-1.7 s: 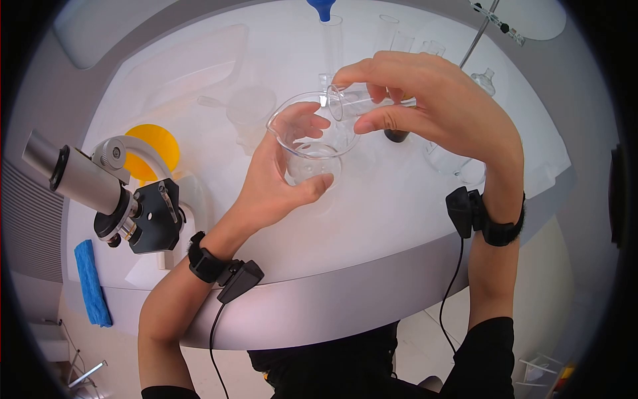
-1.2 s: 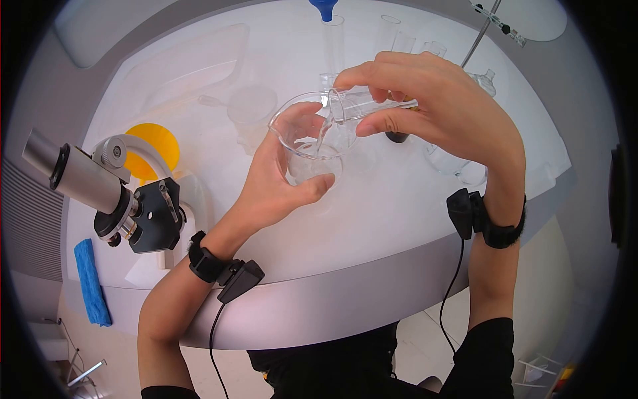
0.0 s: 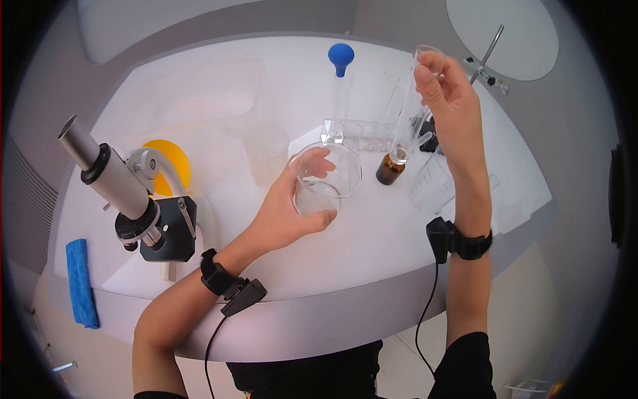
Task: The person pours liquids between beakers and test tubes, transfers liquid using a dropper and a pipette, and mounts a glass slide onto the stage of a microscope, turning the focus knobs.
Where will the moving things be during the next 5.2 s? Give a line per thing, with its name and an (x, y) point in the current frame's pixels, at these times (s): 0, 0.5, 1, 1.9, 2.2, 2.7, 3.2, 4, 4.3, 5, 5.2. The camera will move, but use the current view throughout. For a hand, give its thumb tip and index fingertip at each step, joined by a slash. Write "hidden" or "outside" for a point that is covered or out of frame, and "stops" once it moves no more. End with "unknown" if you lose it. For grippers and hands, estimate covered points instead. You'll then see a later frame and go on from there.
glass test tube: (412, 106) (372, 89) (363, 95) (360, 104) stops
glass beaker: (323, 181) (322, 182) (322, 182) (325, 182) (324, 179) (345, 139) (381, 88) (409, 76) (417, 68) (493, 97) (500, 100)
left hand: (330, 216)/(326, 153) (329, 220)/(326, 155) (331, 221)/(327, 154) (331, 219)/(328, 154) (330, 219)/(326, 147) (328, 208)/(305, 130) (317, 209)/(323, 143) (316, 207)/(328, 151) stops
right hand: (416, 69)/(416, 61) (370, 62)/(381, 59) (364, 71)/(377, 61) (353, 204)/(356, 126) (326, 223)/(339, 136) (340, 161)/(369, 79) (387, 92)/(417, 30) (416, 69)/(442, 21) (423, 60)/(450, 16) (508, 85)/(516, 48) (517, 91)/(525, 54)

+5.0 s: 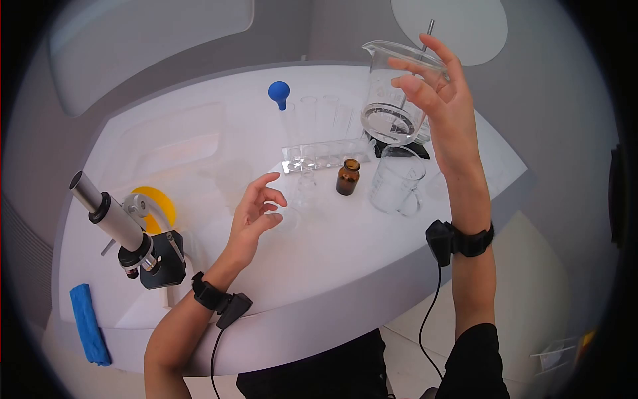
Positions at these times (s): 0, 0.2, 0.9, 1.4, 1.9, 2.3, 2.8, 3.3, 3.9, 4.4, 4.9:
glass beaker: (399, 95) (407, 96) (450, 160) (445, 162) (432, 151) (414, 144) (407, 147) (411, 149) (418, 144) (441, 114) (421, 151)
right hand: (400, 82)/(421, 42) (411, 84)/(430, 44) (443, 158)/(445, 120) (433, 168)/(427, 133) (429, 167)/(421, 130) (429, 167)/(404, 138) (426, 162)/(396, 142) (436, 161)/(403, 142) (433, 161)/(404, 139) (436, 120)/(444, 82) (419, 161)/(421, 135)

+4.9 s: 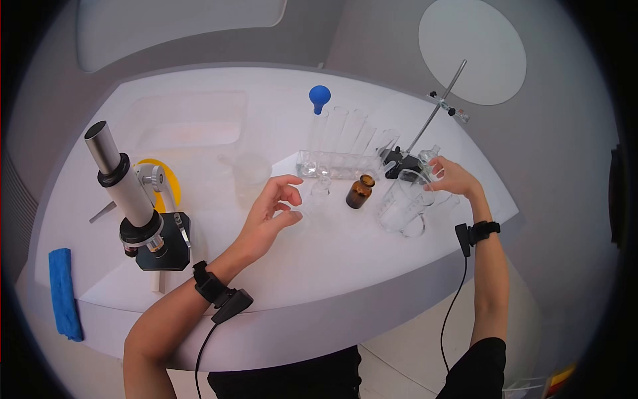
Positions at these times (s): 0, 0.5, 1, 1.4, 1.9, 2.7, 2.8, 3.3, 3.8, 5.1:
glass measuring jug with handle: (405, 201) (405, 201) (403, 202) (405, 210) (405, 213) (366, 224) (365, 225) (350, 228) (337, 234) (319, 240)
thin clear plastic spatula: hidden hidden hidden hidden hidden hidden hidden (402, 162) (382, 165) (387, 175)
right hand: (428, 189)/(432, 165) (432, 187)/(436, 158) (408, 211)/(419, 169) (406, 219)/(425, 181) (405, 221)/(410, 182) (357, 208)/(381, 194) (356, 210)/(378, 194) (405, 159)/(407, 167) (387, 162)/(383, 157) (394, 169)/(385, 168)

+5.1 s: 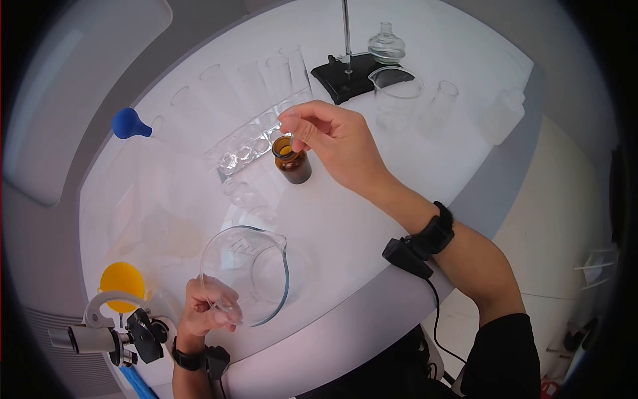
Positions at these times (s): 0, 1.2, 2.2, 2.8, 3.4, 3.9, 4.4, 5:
thin clear plastic spatula: (290, 135) (295, 118) (278, 195) (279, 203) (286, 128) (284, 141) (286, 143) (293, 122)
right hand: (290, 122)/(284, 124) (310, 86)/(302, 85) (336, 119)/(273, 123) (335, 124)/(280, 141) (288, 103)/(285, 102) (281, 121)/(279, 119) (284, 131)/(283, 132) (304, 88)/(301, 84)

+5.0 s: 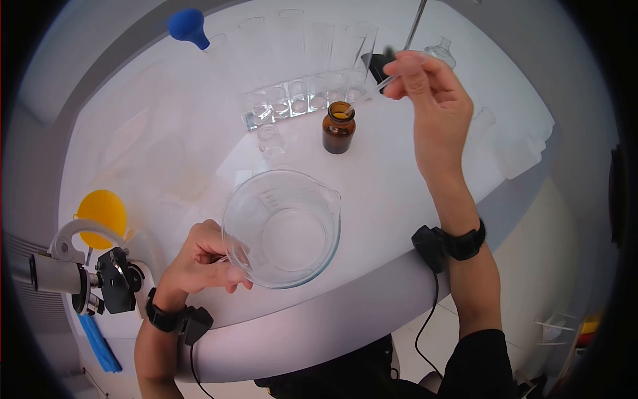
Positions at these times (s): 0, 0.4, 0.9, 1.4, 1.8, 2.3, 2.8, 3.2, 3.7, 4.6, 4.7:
thin clear plastic spatula: (380, 87) (393, 102) (382, 144) (370, 173) (401, 106) (351, 97) (351, 107) (352, 108) (385, 81) (382, 146) (382, 137)
right hand: (409, 62)/(396, 58) (479, 68)/(438, 52) (481, 97)/(420, 84) (485, 123)/(419, 105) (500, 79)/(453, 59) (361, 81)/(351, 81) (358, 89)/(349, 91) (359, 91)/(351, 90) (421, 55)/(403, 53) (482, 92)/(423, 78) (480, 89)/(424, 76)

